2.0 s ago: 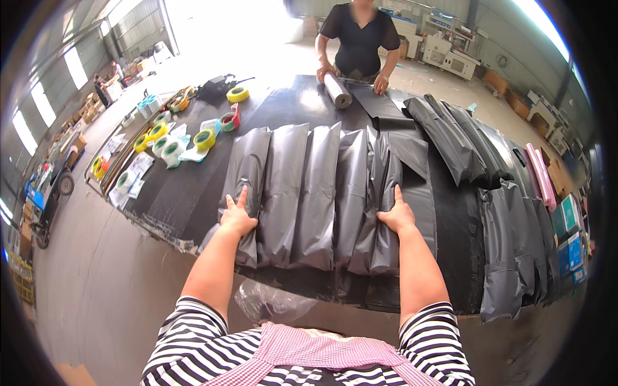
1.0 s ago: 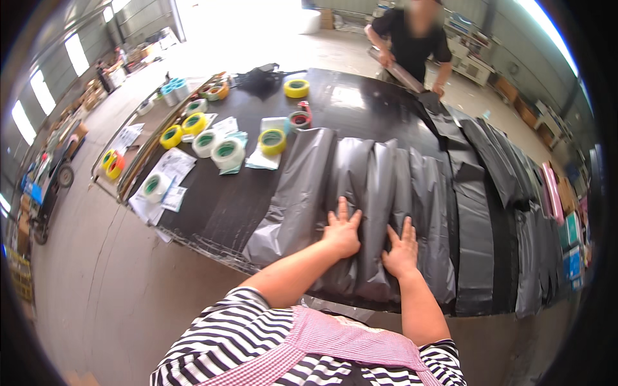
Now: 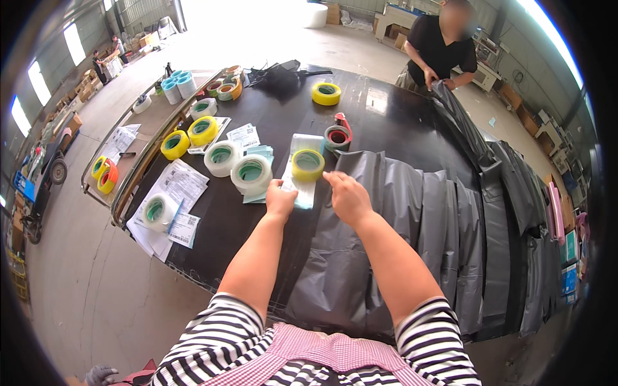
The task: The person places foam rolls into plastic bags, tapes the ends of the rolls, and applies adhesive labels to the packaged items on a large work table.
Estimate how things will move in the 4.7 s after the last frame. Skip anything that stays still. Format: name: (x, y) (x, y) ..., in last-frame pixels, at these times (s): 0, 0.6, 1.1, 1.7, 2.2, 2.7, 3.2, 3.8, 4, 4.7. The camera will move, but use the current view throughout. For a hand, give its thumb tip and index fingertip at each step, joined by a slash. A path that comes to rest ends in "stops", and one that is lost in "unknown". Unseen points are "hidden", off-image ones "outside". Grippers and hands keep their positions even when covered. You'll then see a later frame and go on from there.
blue-backed label strip: (303, 178) (248, 249) (277, 238) (308, 266) (342, 278) (326, 280) (291, 281) (294, 272) (292, 271) (311, 285)
white shipping label: hidden hidden hidden hidden (355, 257) (384, 239) (371, 201) (355, 208) (353, 213) (359, 217)
left hand: (296, 190)/(284, 184) (211, 253)/(213, 243) (234, 156)/(240, 149) (312, 261)/(313, 261) (368, 302)/(361, 293) (296, 309)/(293, 304) (287, 315)/(280, 314) (291, 315)/(280, 313) (292, 313)/(282, 312) (302, 283)/(305, 278)
right hand: (338, 190)/(328, 178) (320, 183)/(318, 170) (292, 226)/(292, 217) (322, 271)/(338, 249) (382, 280)/(382, 275) (417, 231)/(400, 241) (371, 221)/(383, 205) (344, 224)/(357, 209) (340, 236)/(356, 219) (364, 260)/(363, 245)

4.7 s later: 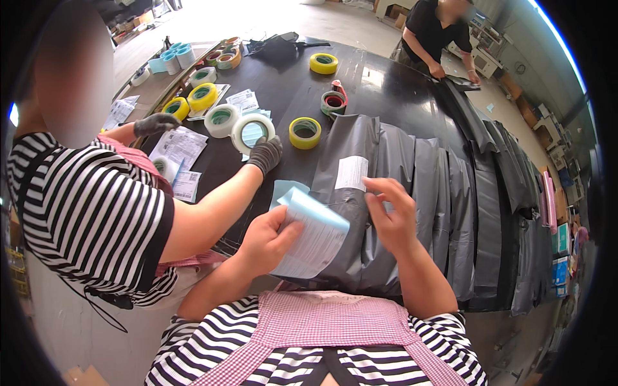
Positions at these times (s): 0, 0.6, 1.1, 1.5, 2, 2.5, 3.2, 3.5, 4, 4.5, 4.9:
blue-backed label strip: (309, 230) (326, 220) (301, 229) (304, 235) (296, 235) (293, 245) (306, 246) (332, 220) (355, 223) (398, 262) (420, 278)
white shipping label: hidden hidden (320, 236) (318, 239) (426, 166) (390, 177) (388, 179) (392, 183) stops
white shipping label: hidden hidden hidden hidden hidden hidden hidden hidden hidden (405, 252) (428, 252)
left hand: (300, 227)/(303, 224) (321, 239)/(320, 231) (312, 256)/(309, 246) (306, 265)/(302, 256) (280, 276)/(282, 265) (288, 279)/(289, 265) (301, 274)/(308, 258) (321, 236)/(325, 208) (355, 239)/(358, 227) (396, 275)/(407, 263) (417, 284)/(424, 269)
right hand: (359, 207)/(358, 193) (359, 213)/(372, 181) (319, 248)/(322, 231) (323, 246)/(318, 235) (447, 160)/(433, 166) (383, 192)/(386, 178) (375, 194)/(378, 176) (384, 217)/(384, 199) (395, 212)/(410, 188) (406, 266)/(410, 252) (436, 266)/(436, 255)

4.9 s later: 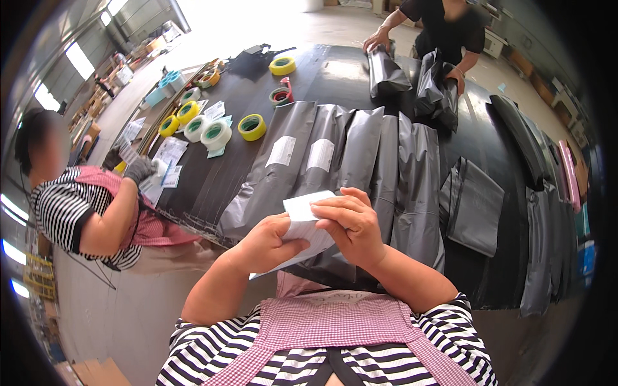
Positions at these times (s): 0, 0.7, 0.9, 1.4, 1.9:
blue-backed label strip: (301, 236) (264, 221) (261, 226) (260, 226) (264, 237)
white shipping label: (309, 207) (363, 118) (354, 150) (354, 162) (359, 163)
left hand: (304, 245)/(314, 229) (249, 248)/(253, 241) (250, 242)/(254, 234) (249, 240)/(254, 230) (258, 240)/(264, 230)
right hand: (317, 223)/(316, 210) (364, 137)/(372, 123) (348, 169)/(353, 153) (352, 171)/(352, 162) (346, 176)/(357, 147)

